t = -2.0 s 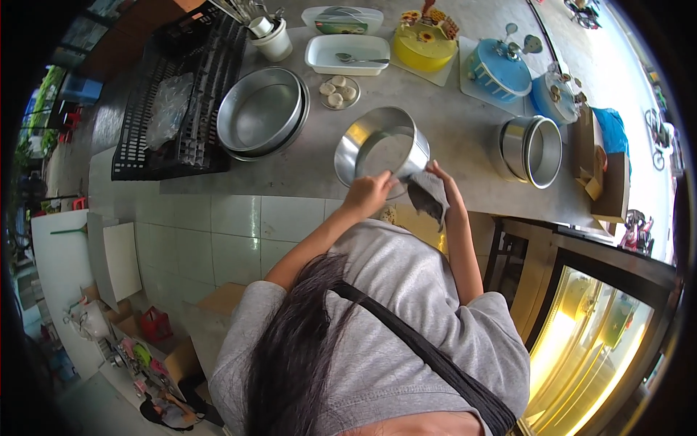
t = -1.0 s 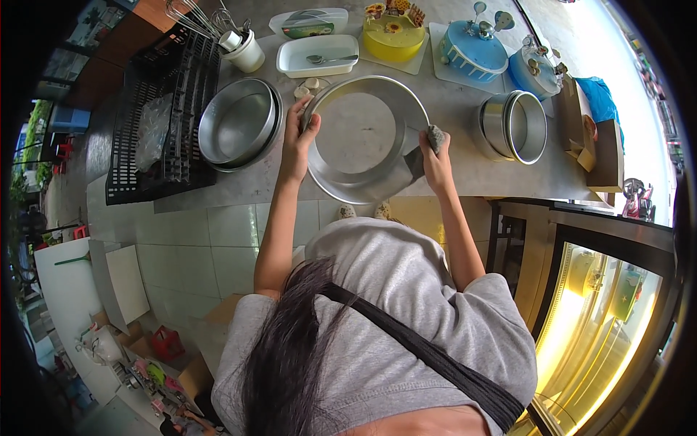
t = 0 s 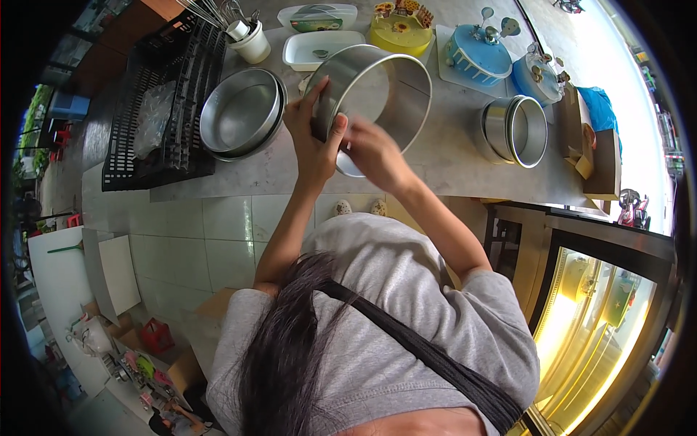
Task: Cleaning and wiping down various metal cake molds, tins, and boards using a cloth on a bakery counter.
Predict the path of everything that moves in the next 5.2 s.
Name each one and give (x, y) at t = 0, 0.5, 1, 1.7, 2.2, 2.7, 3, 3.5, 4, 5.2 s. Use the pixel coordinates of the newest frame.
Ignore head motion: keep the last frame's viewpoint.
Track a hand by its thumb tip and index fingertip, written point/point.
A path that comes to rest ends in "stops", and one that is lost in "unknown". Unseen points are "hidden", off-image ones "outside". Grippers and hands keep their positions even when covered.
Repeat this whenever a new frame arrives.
round bottomless metal cake mold: (370, 107) (372, 100) (370, 65) (346, 56) (352, 73) (353, 58) (355, 73) (345, 76) (354, 85) (359, 97)
dark grey cloth: (347, 142) (349, 141) (317, 78) (304, 98) (312, 37) (325, 125) (406, 38) (333, 142) (373, 89) (362, 30)
left hand: (352, 121)/(326, 84) (321, 101)/(309, 72) (311, 67)/(304, 47) (283, 59)/(273, 36) (276, 69)/(278, 59) (280, 62)/(278, 38) (281, 70)/(274, 44) (282, 90)/(269, 55) (278, 82)/(274, 55) (269, 81)/(276, 65)
right hand: (354, 129)/(341, 113) (373, 135)/(368, 127) (327, 85)/(320, 79) (328, 106)/(312, 88) (361, 42)/(330, 35) (329, 129)/(323, 105) (389, 79)/(389, 61) (348, 126)/(337, 110) (371, 112)/(362, 100) (386, 60)/(372, 45)

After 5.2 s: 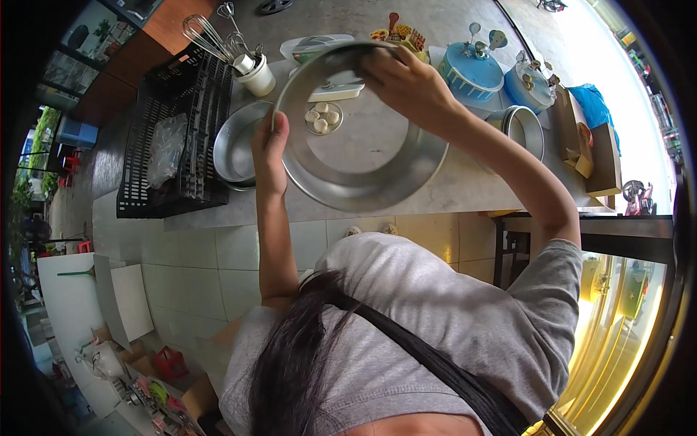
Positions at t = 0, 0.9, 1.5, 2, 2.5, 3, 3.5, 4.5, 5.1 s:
round bottomless metal cake mold: (360, 125) (365, 116) (375, 128) (366, 100) (373, 93) (342, 94) (329, 94) (348, 104) (336, 106)
dark grey cloth: (357, 62) (344, 154) (321, 92) (320, 77) (352, 45) (377, 67) (304, 155) (362, 43) (366, 60)
left hand: (279, 115)/(283, 100) (340, 130)/(314, 97) (301, 107)/(309, 99) (289, 112)/(301, 95) (319, 122)/(293, 85) (275, 119)/(268, 96) (265, 119)/(262, 99) (296, 117)/(283, 96) (278, 128)/(268, 109)
right hand: (382, 89)/(368, 76) (346, 141)/(327, 126) (376, 69)/(345, 62) (335, 77)/(328, 69) (358, 50)/(331, 45) (386, 104)/(387, 91) (335, 152)/(337, 147) (373, 35)/(359, 32) (398, 61)/(379, 48)

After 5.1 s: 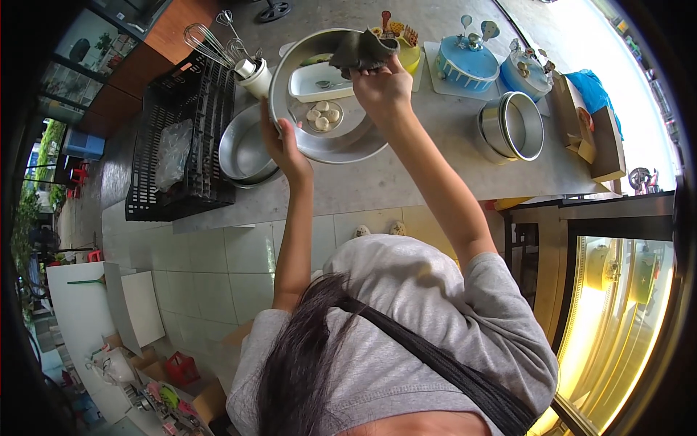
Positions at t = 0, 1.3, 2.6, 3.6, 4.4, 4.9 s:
round bottomless metal cake mold: (335, 96) (356, 100) (335, 112) (359, 113) (368, 77) (367, 114)
dark grey cloth: (363, 52) (346, 85) (348, 154) (374, 77) (315, 70) (299, 66)
left hand: (280, 118)/(270, 102) (291, 107)/(290, 95) (287, 114)/(280, 99) (297, 109)/(296, 98) (295, 99)/(293, 87) (307, 102)/(299, 87)
right hand: (394, 52)/(374, 41) (350, 73)/(330, 64) (364, 148)/(357, 139) (381, 92)/(363, 83) (329, 60)/(307, 65) (321, 77)/(304, 67)

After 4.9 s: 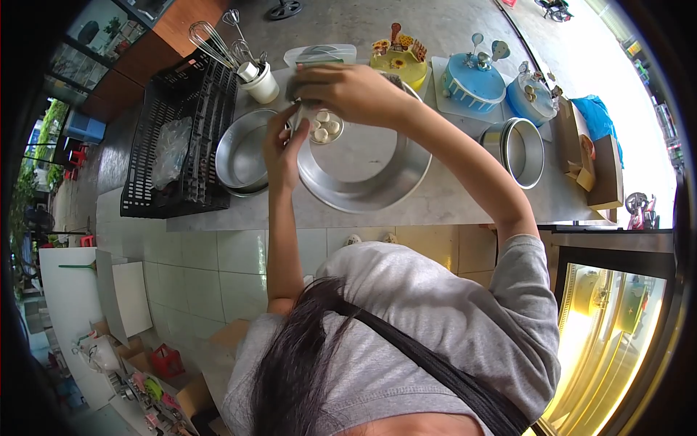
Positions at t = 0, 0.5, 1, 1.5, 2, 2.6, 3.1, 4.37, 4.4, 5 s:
round bottomless metal cake mold: (363, 140) (319, 118) (369, 144) (347, 96) (366, 123) (333, 82) (375, 158) (366, 97) (372, 101) (360, 87)
dark grey cloth: (297, 87) (383, 141) (353, 83) (408, 117) (406, 71) (366, 163) (356, 105) (426, 115) (427, 96) (417, 126)
left hand: (304, 124)/(297, 105) (269, 136)/(232, 120) (342, 127)/(318, 89) (309, 125)/(275, 101) (314, 122)/(290, 89) (303, 127)/(264, 101) (348, 136)/(334, 96) (308, 116)/(302, 92) (313, 112)/(313, 83) (308, 119)/(295, 97)
right hand: (319, 100)/(302, 88) (381, 106)/(389, 103) (367, 92)/(363, 82) (405, 89)/(413, 84) (394, 77)/(397, 64) (369, 126)/(374, 123) (368, 116)/(364, 108) (417, 81)/(430, 86) stops

